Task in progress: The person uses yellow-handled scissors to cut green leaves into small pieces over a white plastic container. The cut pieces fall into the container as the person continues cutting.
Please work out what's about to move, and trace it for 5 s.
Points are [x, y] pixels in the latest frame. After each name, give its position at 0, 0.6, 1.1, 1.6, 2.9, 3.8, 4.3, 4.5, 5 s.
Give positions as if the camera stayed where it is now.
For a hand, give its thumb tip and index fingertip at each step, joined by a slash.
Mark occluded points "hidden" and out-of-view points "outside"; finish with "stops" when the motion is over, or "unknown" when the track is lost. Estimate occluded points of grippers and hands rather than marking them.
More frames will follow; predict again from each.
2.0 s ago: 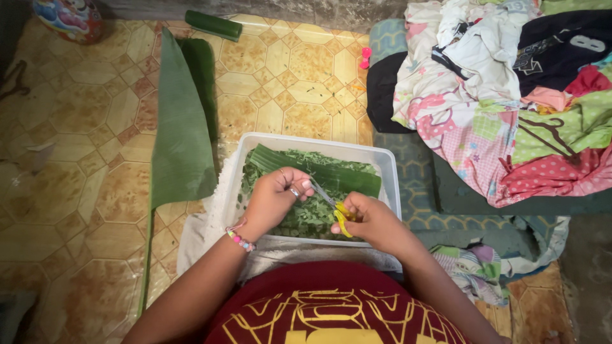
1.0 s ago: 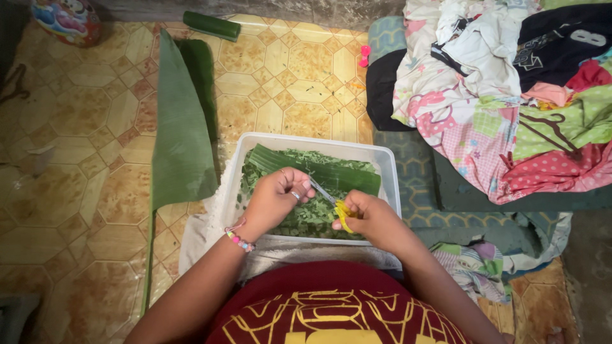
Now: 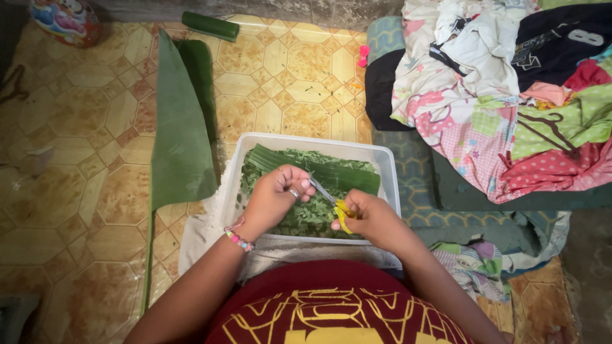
left hand: [306, 182]/[309, 181] [305, 184]/[307, 175] [305, 183]/[306, 179] [306, 184]/[307, 175] [307, 183]/[306, 178] [305, 182]/[303, 179] [306, 183]/[304, 177] [306, 185]/[305, 178] [304, 181]/[301, 167]

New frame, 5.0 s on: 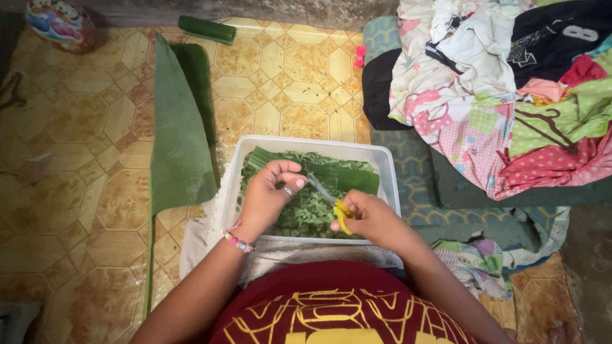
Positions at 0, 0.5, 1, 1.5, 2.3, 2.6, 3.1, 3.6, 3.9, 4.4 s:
left hand: [302, 182]/[299, 169] [304, 186]/[301, 173] [303, 185]/[300, 171] [305, 185]/[302, 172] [301, 182]/[300, 182] stops

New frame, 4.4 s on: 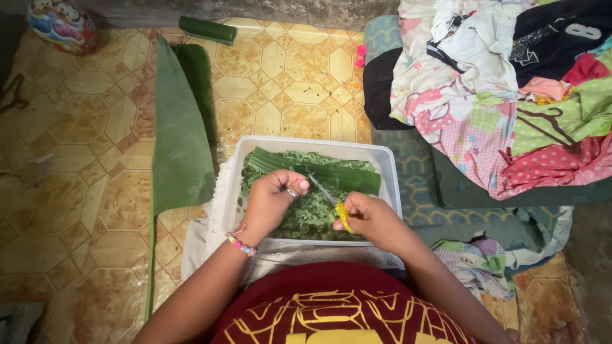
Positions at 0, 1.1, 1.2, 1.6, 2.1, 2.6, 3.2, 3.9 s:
left hand: [306, 184]/[305, 184] [306, 186]/[306, 181] [307, 188]/[306, 183] [306, 187]/[306, 183] [305, 186]/[306, 180] [307, 188]/[308, 184] [305, 188]/[306, 175] [306, 188]/[304, 170]

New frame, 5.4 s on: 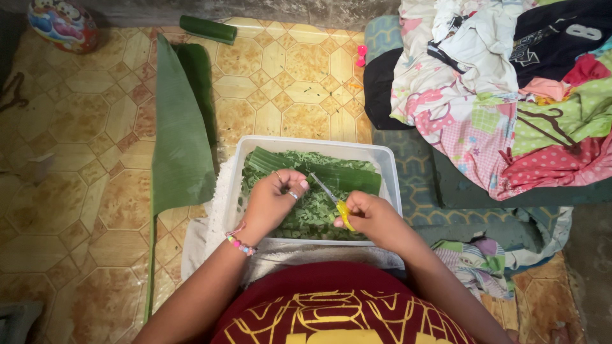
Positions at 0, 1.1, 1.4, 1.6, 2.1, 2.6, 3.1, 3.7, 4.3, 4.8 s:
yellow-handled scissors: [338, 202] [335, 203] [335, 205] [335, 206] [334, 207] [334, 208] [335, 204] [333, 209] stops
right hand: [337, 223]/[354, 218] [333, 227]/[351, 217] [335, 226]/[352, 219] [333, 230]/[347, 219] [333, 230]/[346, 220] [333, 230]/[352, 222] [333, 227]/[348, 218] [332, 231]/[344, 222] [333, 236]/[344, 226] [332, 237]/[344, 227]

